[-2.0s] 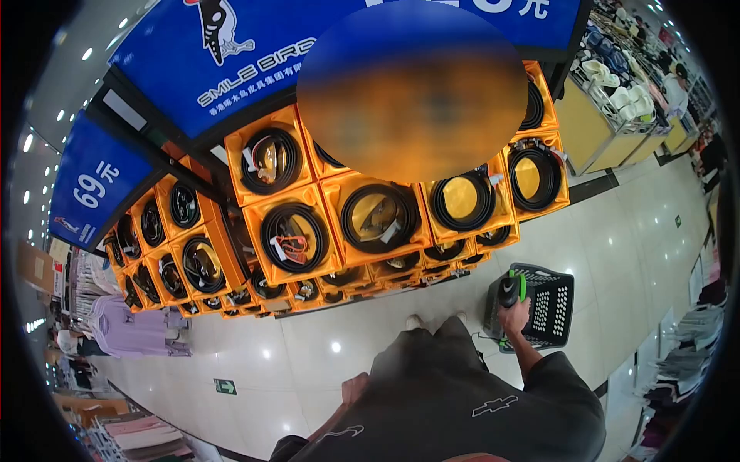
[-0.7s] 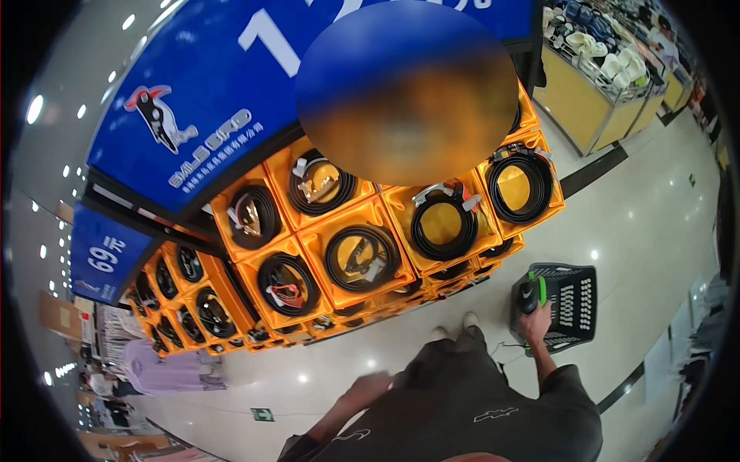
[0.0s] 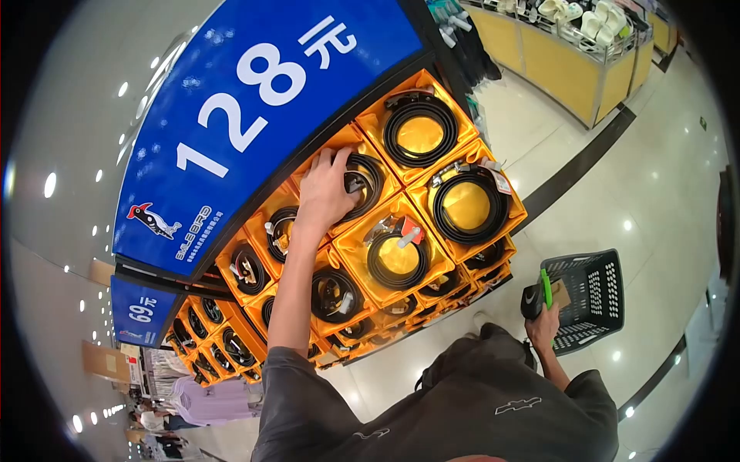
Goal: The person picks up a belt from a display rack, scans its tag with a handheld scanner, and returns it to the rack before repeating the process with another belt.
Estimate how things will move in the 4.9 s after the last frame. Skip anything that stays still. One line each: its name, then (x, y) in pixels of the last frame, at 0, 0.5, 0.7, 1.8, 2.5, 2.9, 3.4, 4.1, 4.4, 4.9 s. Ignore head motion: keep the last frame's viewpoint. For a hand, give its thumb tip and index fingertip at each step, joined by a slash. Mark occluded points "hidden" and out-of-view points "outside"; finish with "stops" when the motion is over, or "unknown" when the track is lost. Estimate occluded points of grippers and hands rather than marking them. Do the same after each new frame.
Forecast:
coiled black belt with red tag: (354, 185) (328, 221) (328, 300) (409, 452) (422, 451) outside outside outside outside outside
black handheld barcode scanner: (532, 300) (532, 295) (530, 296) (414, 425) (416, 436) (402, 456) outside outside stops
left hand: (354, 193)/(350, 149) (336, 217)/(317, 207) (355, 296)/(293, 281) outside/(389, 453) outside/(446, 452) outside outside outside outside outside
right hand: (535, 316)/(543, 308) (532, 307)/(542, 294) (528, 307)/(537, 291) (418, 445)/(414, 435) (423, 454)/(419, 442) outside/(407, 459) outside outside outside outside

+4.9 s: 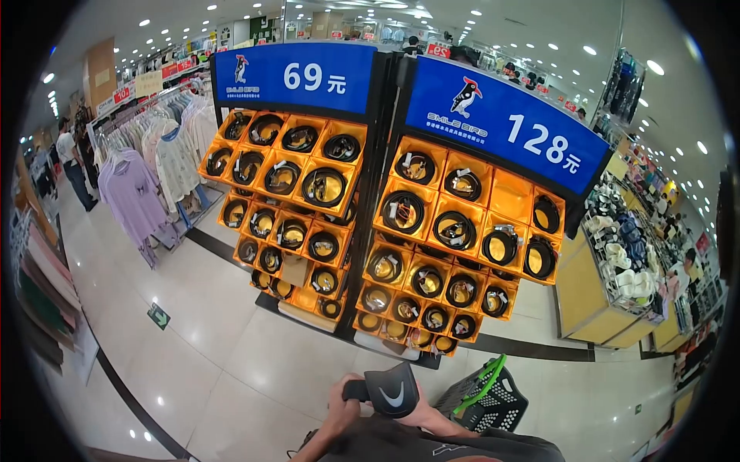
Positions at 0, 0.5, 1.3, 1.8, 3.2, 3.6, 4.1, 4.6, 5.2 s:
coiled black belt with red tag: (358, 392) (380, 384) (428, 381) (452, 376) (474, 371) (484, 368) (491, 360) (482, 351) (469, 347)
black handheld barcode scanner: (392, 389) (405, 380) (453, 373) (482, 370) (505, 374) (502, 372) (509, 358) (499, 348) (501, 346)
left hand: (359, 395)/(364, 385) (385, 384)/(386, 376) (418, 381)/(424, 371) (444, 378)/(450, 367) (465, 370)/(468, 360) (486, 364)/(488, 354) (476, 362)/(490, 342) (471, 353)/(480, 340) (462, 342)/(466, 334)
right hand: (372, 406)/(374, 386) (392, 398)/(403, 370) (443, 391)/(452, 370) (462, 388)/(472, 367) (490, 385)/(500, 365) (493, 381)/(501, 363) (498, 368)/(504, 355) (490, 360)/(497, 340) (481, 360)/(488, 344)

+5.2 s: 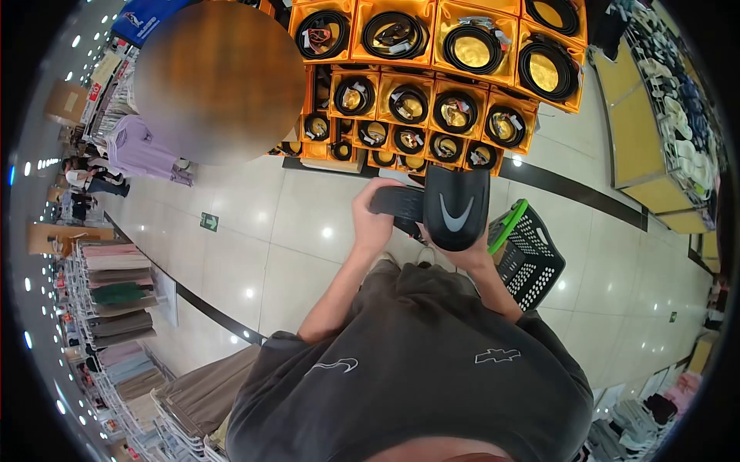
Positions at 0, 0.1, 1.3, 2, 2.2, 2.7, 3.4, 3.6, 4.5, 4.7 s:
coiled black belt with red tag: (401, 204) (399, 203) (391, 177) (412, 199) (409, 202) (389, 211) (364, 184) (347, 159) outside outside
black handheld barcode scanner: (456, 207) (458, 206) (435, 200) (467, 233) (449, 254) (432, 276) (411, 196) (461, 138) (522, 130) (536, 137)
left hand: (394, 196)/(398, 185) (394, 195)/(393, 181) (397, 186)/(379, 163) (370, 191)/(377, 162) (370, 200)/(382, 154) (340, 193)/(359, 170) (318, 157)/(336, 146) (304, 125)/(319, 124) outside outside
right hand: (420, 228)/(429, 203) (416, 221)/(431, 193) (415, 223)/(423, 178) (425, 238)/(454, 188) (417, 252)/(444, 200) (414, 283)/(422, 222) (428, 236)/(413, 201) (424, 171)/(431, 155) (501, 129)/(510, 121) (515, 138)/(521, 133)

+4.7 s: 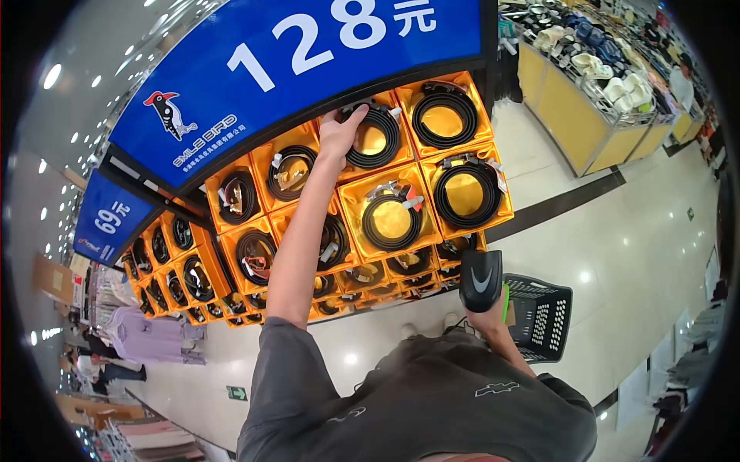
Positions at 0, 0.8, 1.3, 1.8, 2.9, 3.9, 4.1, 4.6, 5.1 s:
coiled black belt with white tag: (327, 241) (327, 241) (327, 241) (319, 241) (283, 295) (276, 334) (271, 335) (301, 356) (346, 409)
black handheld barcode scanner: (481, 280) (500, 260) (503, 257) (467, 274) (407, 339) (313, 352) (305, 355) (342, 394) (366, 453)
left hand: (365, 108)/(355, 104) (394, 128)/(401, 118) (384, 132)/(391, 128) (307, 236)/(306, 213) (257, 294)/(242, 277) (243, 338)/(252, 332) (237, 338)/(249, 329) (268, 360)/(280, 352) (326, 413)/(328, 402)
right hand: (462, 293)/(466, 285) (487, 274)/(491, 257) (490, 275)/(495, 263) (458, 294)/(461, 286) (372, 353)/(381, 349) (297, 365)/(294, 357) (294, 373)/(296, 355) (330, 409)/(332, 395) (335, 460)/(348, 449)

